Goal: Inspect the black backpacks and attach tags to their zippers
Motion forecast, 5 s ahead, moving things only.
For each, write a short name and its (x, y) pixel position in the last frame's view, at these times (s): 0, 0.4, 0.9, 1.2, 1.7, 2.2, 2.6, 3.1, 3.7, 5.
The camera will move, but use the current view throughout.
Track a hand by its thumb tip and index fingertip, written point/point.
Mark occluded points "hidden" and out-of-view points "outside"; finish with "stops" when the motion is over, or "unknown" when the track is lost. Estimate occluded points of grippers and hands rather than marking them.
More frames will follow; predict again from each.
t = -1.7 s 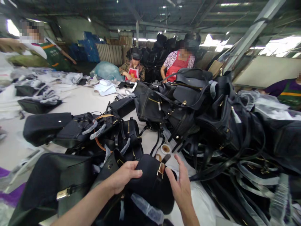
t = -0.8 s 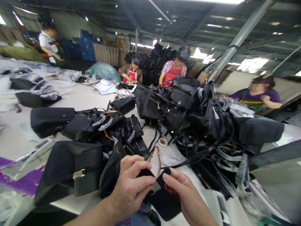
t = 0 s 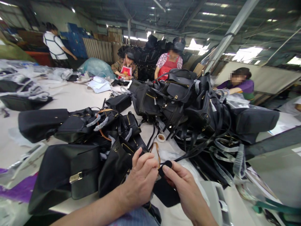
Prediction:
black flap backpack with gold buckle: (129, 173) (133, 173) (127, 171) (129, 174) (127, 176) (125, 172) (128, 178) (130, 177) (129, 174) (138, 171)
left hand: (153, 176)/(161, 178) (143, 209)/(138, 212) (126, 172)/(133, 182) (129, 187)/(133, 173) (121, 199)/(129, 188) (108, 186)/(117, 178) (111, 176)/(115, 173) (111, 162)/(111, 170) (115, 166)/(112, 170) (144, 160)/(146, 171)
right hand: (162, 166)/(162, 173) (169, 159)/(170, 166) (150, 202)/(147, 203) unknown

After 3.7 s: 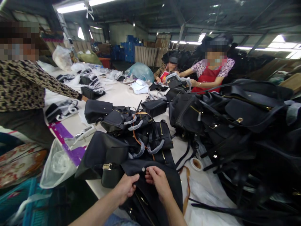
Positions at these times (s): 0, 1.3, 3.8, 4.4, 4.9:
black flap backpack with gold buckle: (153, 191) (165, 196) (165, 196) (166, 206) (167, 212)
left hand: (141, 173)/(136, 175) (174, 185)/(175, 202) outside (137, 169)/(146, 171) (148, 174)/(153, 166)
right hand: (147, 166)/(146, 171) outside (197, 220)/(189, 217) unknown

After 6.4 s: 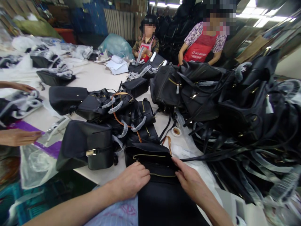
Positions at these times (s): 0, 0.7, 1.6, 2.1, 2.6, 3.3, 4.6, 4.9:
black flap backpack with gold buckle: (155, 176) (155, 176) (144, 164) (152, 164) (148, 171) (141, 168) (138, 167) (140, 169)
left hand: (147, 182)/(149, 182) (140, 167)/(139, 168) (150, 175)/(146, 178) (139, 179)/(137, 185) (137, 173)/(140, 179) (130, 163)/(133, 162) (130, 160)/(135, 163) (123, 155)/(126, 158)
right hand: (178, 172)/(171, 157) (166, 172)/(164, 165) unknown

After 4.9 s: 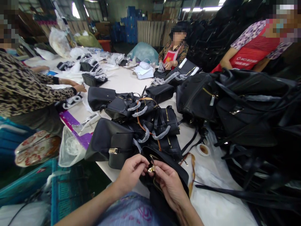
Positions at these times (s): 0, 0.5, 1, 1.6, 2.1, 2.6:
left hand: (147, 164)/(149, 167) (146, 172)/(143, 175) (151, 191)/(143, 201) (150, 179)/(148, 176) (151, 176)/(155, 173) (156, 173)/(163, 170)
right hand: (156, 167)/(151, 163) (153, 169)/(151, 162) (154, 171)/(153, 161) (153, 179)/(154, 171) (156, 170)/(156, 160) (157, 169)/(157, 164)

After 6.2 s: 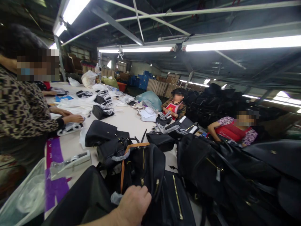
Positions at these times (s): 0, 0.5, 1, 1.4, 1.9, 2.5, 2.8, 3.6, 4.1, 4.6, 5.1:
black backpack with tan-lined straps: (141, 173) (138, 185) (140, 198) (147, 202) outside outside outside (135, 224) outside outside outside
left hand: (145, 201)/(146, 203) (125, 215)/(131, 220) outside outside/(115, 215) (120, 224)/(126, 211) unknown

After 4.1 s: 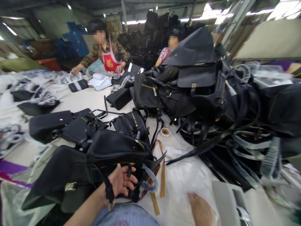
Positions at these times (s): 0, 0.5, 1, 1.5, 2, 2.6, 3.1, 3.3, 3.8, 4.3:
black backpack with tan-lined straps: (118, 160) (112, 162) (114, 159) (126, 159) (126, 160) (127, 160) (127, 159) (127, 159) (127, 161) (127, 159)
small translucent white tag: hidden hidden (187, 209) (132, 194) (126, 188) (128, 191) stops
right hand: (190, 192)/(188, 197) (196, 199)/(193, 198) (192, 213)/(195, 220) (134, 187)/(134, 189) (128, 177)/(130, 178) (129, 177)/(132, 177) (132, 178)/(137, 177) (136, 176)/(138, 175) (134, 178)/(135, 183) (132, 177)/(134, 182)

